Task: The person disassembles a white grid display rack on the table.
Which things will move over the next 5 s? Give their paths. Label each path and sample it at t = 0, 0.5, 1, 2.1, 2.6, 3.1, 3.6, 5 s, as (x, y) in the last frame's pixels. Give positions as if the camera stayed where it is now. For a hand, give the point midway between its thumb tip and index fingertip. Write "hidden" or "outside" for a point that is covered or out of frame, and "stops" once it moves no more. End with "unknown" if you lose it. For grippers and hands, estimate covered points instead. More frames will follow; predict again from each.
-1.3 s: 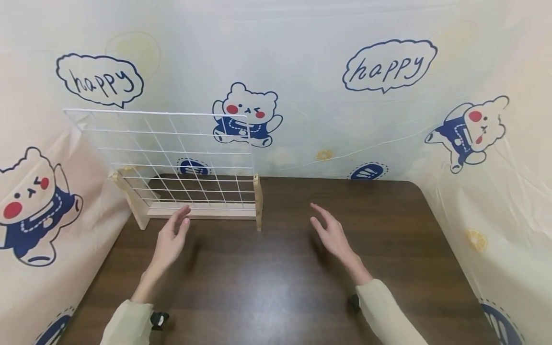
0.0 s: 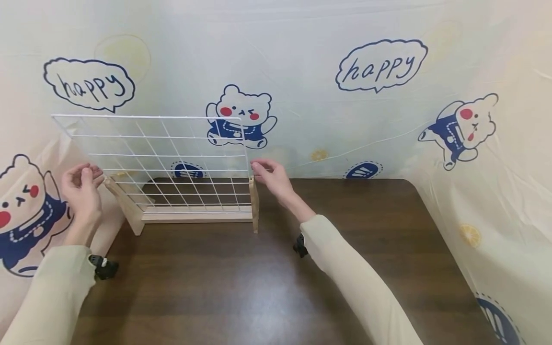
white wire grid panel: (178, 175) (178, 175) (178, 175) (177, 175) (177, 175) (176, 174) (174, 171) (164, 154)
left hand: (78, 165) (80, 159) (81, 156) (81, 154) (78, 152) (76, 148) (73, 144) (51, 122)
right hand: (244, 163) (239, 157) (236, 159) (234, 156) (233, 155) (232, 152) (231, 150) (227, 129)

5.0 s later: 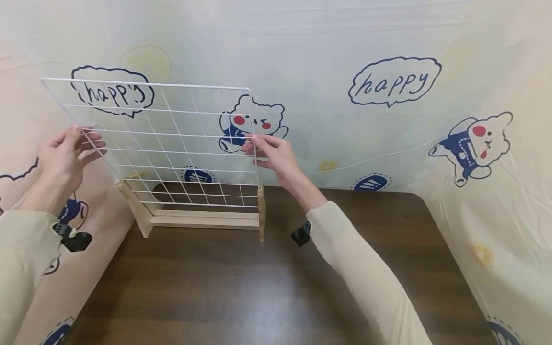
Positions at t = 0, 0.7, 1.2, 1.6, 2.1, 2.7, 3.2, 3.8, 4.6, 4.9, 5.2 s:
white wire grid panel: (179, 159) (179, 153) (175, 146) (174, 144) (174, 141) (173, 137) (170, 130) (171, 133) (184, 146) (195, 153) (208, 158)
left hand: (75, 126) (71, 116) (62, 108) (57, 102) (54, 99) (51, 94) (40, 85) (45, 83) (77, 99) (94, 109) (113, 118)
right hand: (241, 137) (241, 129) (238, 119) (238, 116) (238, 114) (237, 107) (236, 97) (241, 93) (255, 114) (264, 116) (276, 122)

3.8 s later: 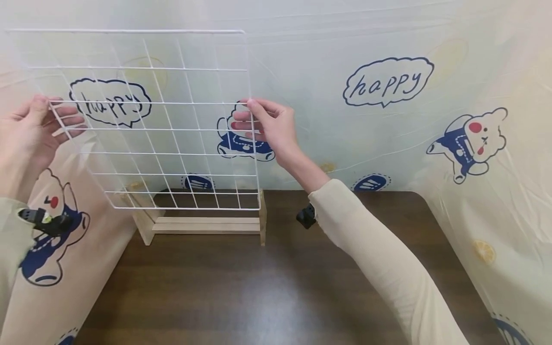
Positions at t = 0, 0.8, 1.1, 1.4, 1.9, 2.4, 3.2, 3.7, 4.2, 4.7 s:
white wire grid panel: (168, 141) (181, 153) (192, 159) (205, 164) (220, 170) (234, 179) (243, 202) (260, 207) (272, 209) (292, 213)
left hand: (43, 96) (75, 111) (92, 120) (111, 128) (131, 136) (147, 151) (163, 173) (179, 179) (192, 183) (212, 187)
right hand: (235, 99) (250, 119) (259, 121) (271, 126) (283, 128) (292, 136) (302, 166) (318, 175) (331, 178) (350, 182)

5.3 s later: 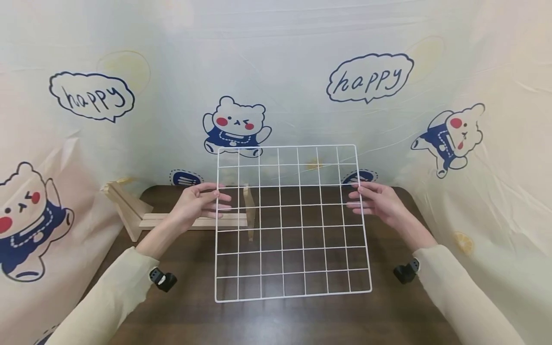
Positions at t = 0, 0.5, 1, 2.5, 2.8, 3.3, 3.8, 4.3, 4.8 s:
white wire grid panel: (292, 218) (302, 224) (310, 226) (336, 228) (340, 229) (345, 226) (343, 229) stops
left hand: (213, 190) (224, 195) (233, 197) (263, 202) (267, 201) (270, 205) (272, 209) (278, 213) (279, 214)
right hand: (348, 187) (357, 194) (365, 197) (388, 201) (392, 207) (397, 210) (394, 216) stops

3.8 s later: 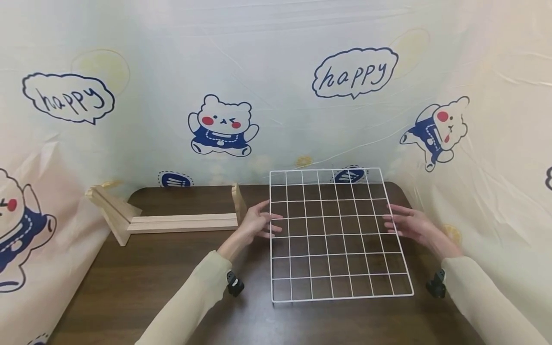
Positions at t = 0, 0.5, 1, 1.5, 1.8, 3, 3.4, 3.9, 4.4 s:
right hand: (384, 212) (382, 214) (383, 214) (379, 215) (374, 217) (380, 214) (382, 213) stops

